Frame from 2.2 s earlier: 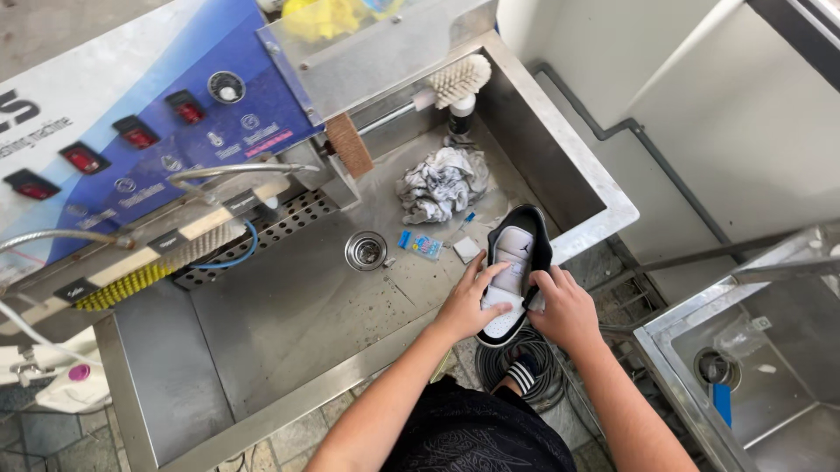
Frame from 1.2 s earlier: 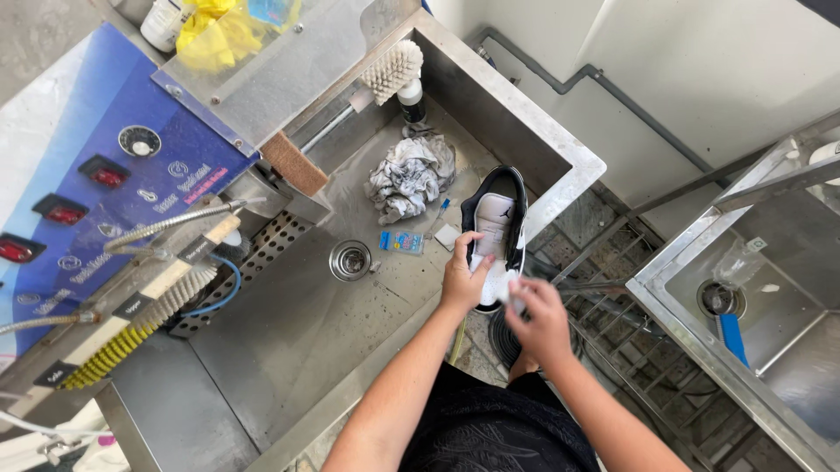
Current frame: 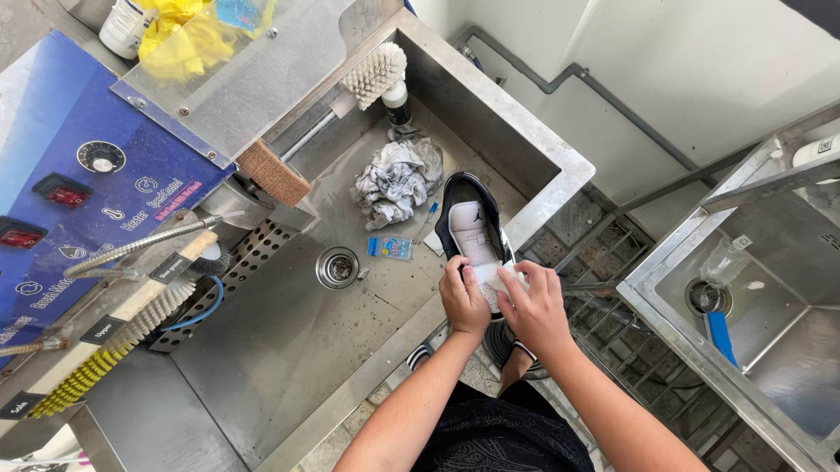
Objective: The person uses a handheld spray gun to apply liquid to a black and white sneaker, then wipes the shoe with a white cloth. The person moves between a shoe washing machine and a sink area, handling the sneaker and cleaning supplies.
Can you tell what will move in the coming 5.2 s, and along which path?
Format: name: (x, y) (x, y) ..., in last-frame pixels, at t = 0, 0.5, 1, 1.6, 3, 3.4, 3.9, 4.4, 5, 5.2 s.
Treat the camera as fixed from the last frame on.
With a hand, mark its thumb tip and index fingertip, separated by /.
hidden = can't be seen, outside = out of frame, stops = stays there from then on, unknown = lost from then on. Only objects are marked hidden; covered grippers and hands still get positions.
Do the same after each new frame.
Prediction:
black and white sneaker: (474, 243) (496, 253) (477, 245) (476, 264) (471, 269) (466, 264) (471, 266) (468, 262) (454, 263) (447, 255)
white cleaning sponge: (507, 279) (508, 311) (524, 268) (541, 251) (485, 257) (453, 280) (437, 282) (471, 238) (458, 252) (430, 295)
left hand: (469, 268)/(467, 258) (467, 256)/(474, 237) (456, 259)/(457, 254) (483, 281)/(471, 273) (439, 293)/(453, 246) (445, 294)/(449, 247) (447, 292)/(453, 250) (437, 279)/(435, 286) (412, 248)/(434, 256) (391, 242)/(433, 248)
right hand: (503, 297)/(503, 272) (506, 325)/(502, 301) (517, 278)/(520, 256) (529, 262)/(544, 240) (478, 270)/(484, 246) (451, 296)/(451, 275) (446, 291)/(440, 267) (469, 256)/(467, 232) (463, 277)/(452, 256) (451, 300)/(427, 288)

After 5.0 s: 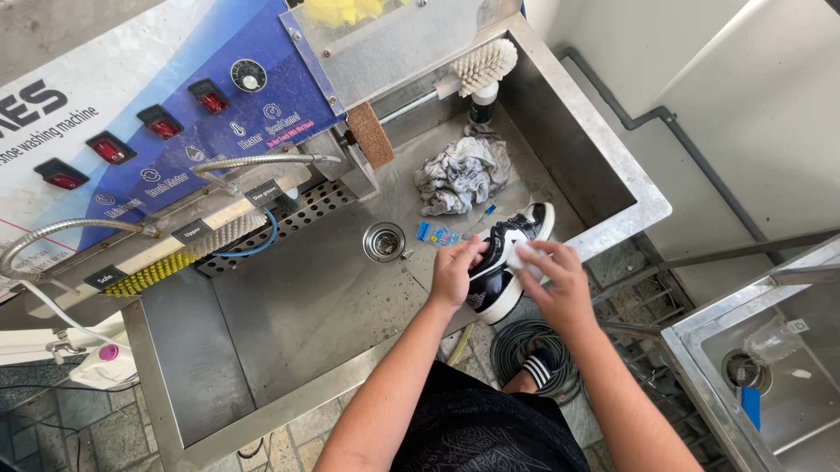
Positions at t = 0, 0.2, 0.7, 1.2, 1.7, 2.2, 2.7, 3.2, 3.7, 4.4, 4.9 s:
black and white sneaker: (508, 261) (502, 253) (487, 280) (492, 282) (491, 271) (496, 263) (500, 274) stops
white cleaning sponge: (518, 250) (484, 283) (510, 264) (522, 265) (524, 276) (548, 270) (584, 258) (505, 269) (512, 260) (512, 271) (544, 278)
left hand: (472, 237)/(489, 250) (454, 227)/(488, 243) (471, 222)/(493, 248) (482, 224)/(499, 253) (501, 222)/(504, 253) (522, 268)/(525, 257) (501, 265)/(483, 270) (494, 250)/(493, 271) (488, 251)/(502, 263) (499, 249)/(494, 269) (514, 309)/(513, 295)
right hand: (517, 275)/(512, 252) (503, 294)/(484, 275) (515, 281)/(499, 268) (516, 280)/(512, 259) (505, 302)/(524, 261) (512, 300)/(539, 256) (562, 270)/(575, 239) (503, 289)/(507, 266) (511, 283)/(505, 260) (516, 295)/(505, 273) (546, 290)/(545, 257)

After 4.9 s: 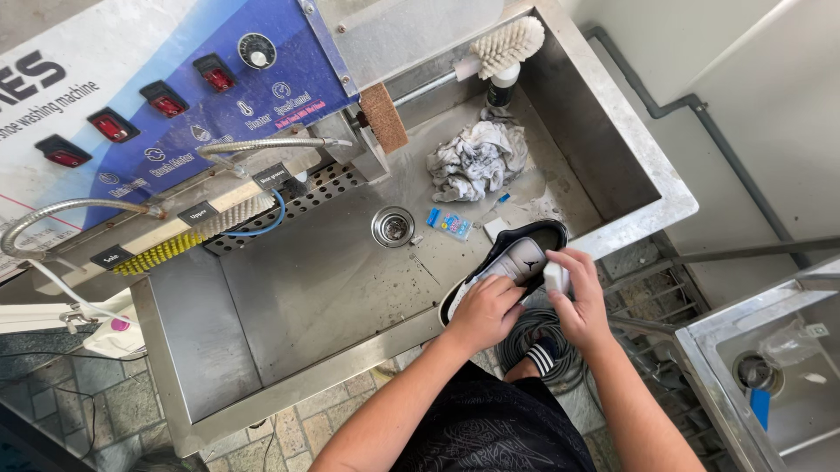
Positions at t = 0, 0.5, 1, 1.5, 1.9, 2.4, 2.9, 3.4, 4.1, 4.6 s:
black and white sneaker: (505, 273) (506, 266) (509, 265) (503, 269) (512, 265) (513, 265) (498, 261) (510, 257) (500, 245) (503, 228)
white cleaning sponge: (555, 278) (560, 283) (564, 284) (561, 284) (565, 284) (562, 275) (594, 274) (547, 292) (541, 273) (508, 279)
left hand: (522, 308)/(522, 294) (520, 274)/(550, 249) (466, 271)/(473, 271) (448, 317)/(453, 277) (508, 281)/(490, 239) (513, 295)/(495, 228) (491, 265)/(486, 237) (487, 264)/(492, 236) (447, 243)/(458, 235) (446, 239)/(465, 248)
right hand: (557, 291)/(557, 256) (560, 297)/(554, 260) (563, 300)/(558, 263) (559, 298)/(555, 262) (567, 301)/(556, 265) (563, 293)/(557, 256) (599, 286)/(596, 252) (539, 283)/(532, 263) (515, 262)/(519, 252) (475, 270)/(526, 248)

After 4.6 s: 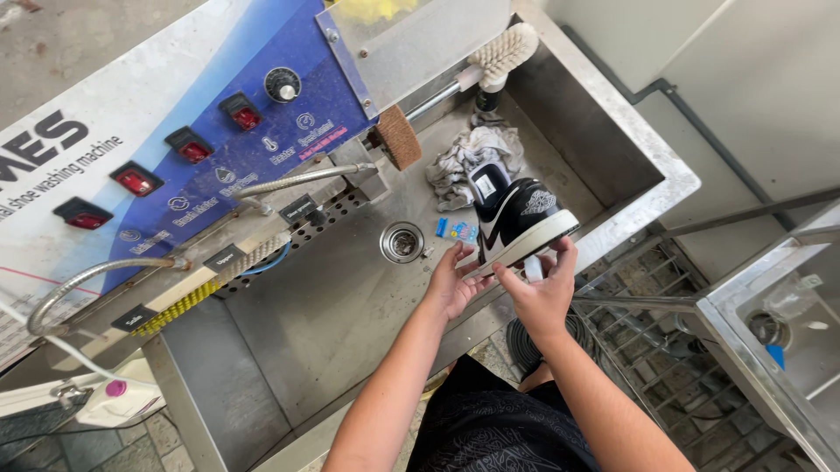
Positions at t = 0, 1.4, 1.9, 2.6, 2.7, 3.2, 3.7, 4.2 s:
black and white sneaker: (516, 222) (680, 270) (716, 247) stops
white cleaning sponge: (533, 269) outside outside outside outside outside outside outside
left hand: (457, 242)/(475, 249) (633, 292)/(618, 295) (665, 334)/(653, 332) (734, 386)/(726, 381) (751, 394)/(742, 389) outside outside outside
right hand: (499, 265)/(545, 237) outside outside outside outside outside outside outside

